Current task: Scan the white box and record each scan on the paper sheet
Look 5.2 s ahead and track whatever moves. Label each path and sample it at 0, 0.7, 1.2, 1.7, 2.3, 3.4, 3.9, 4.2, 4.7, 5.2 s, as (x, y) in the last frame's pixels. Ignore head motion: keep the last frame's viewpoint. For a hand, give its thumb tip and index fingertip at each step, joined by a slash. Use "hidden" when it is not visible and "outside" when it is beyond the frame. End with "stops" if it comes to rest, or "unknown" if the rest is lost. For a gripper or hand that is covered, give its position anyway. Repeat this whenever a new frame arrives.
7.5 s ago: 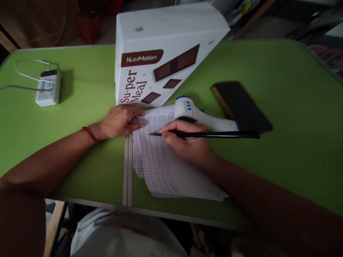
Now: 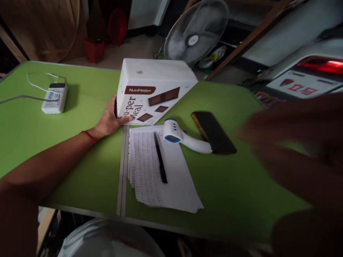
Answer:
white NutriMotion box: (152, 90) (151, 87) (157, 101) (159, 102) (159, 103) (153, 95) (154, 93) (155, 92) (158, 91) (158, 91)
black pen: (160, 157) (160, 157) (160, 157) (160, 157) (160, 157) (160, 157) (160, 157) (164, 156) (199, 156) (187, 149)
white and blue handheld scanner gun: (184, 138) (175, 142) (167, 146) (168, 146) (166, 147) (184, 134) (182, 137) (187, 139) stops
left hand: (136, 119)/(126, 100) (135, 114)/(122, 99) (144, 121)/(132, 113) (146, 123)/(136, 113) (146, 123)/(135, 113) (136, 121)/(124, 100) (138, 123)/(127, 100) unknown

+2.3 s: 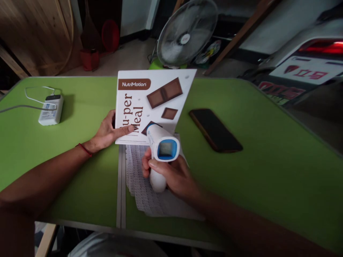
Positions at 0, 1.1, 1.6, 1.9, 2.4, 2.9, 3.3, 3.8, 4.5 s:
white NutriMotion box: (152, 106) (146, 98) (147, 96) stops
black pen: (160, 162) (160, 162) (160, 162) (164, 160) (195, 160) (185, 152) stops
white and blue handheld scanner gun: (161, 152) (184, 135) (181, 138) (186, 140) stops
left hand: (139, 128)/(130, 118) (130, 126)/(118, 106) (134, 127)/(122, 106) unknown
right hand: (142, 160)/(146, 163) (184, 147)/(181, 139) (185, 142)/(173, 134) (152, 156)/(150, 150) (171, 143)/(166, 145) (157, 146)/(154, 146) (153, 147)/(153, 150) stops

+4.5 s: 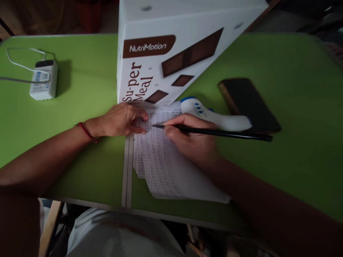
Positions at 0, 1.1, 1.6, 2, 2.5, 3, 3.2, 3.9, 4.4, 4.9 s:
black pen: (210, 132) (214, 131) (212, 131) (216, 132) (207, 132) (209, 134) (210, 132) (212, 133) (213, 132) (216, 134)

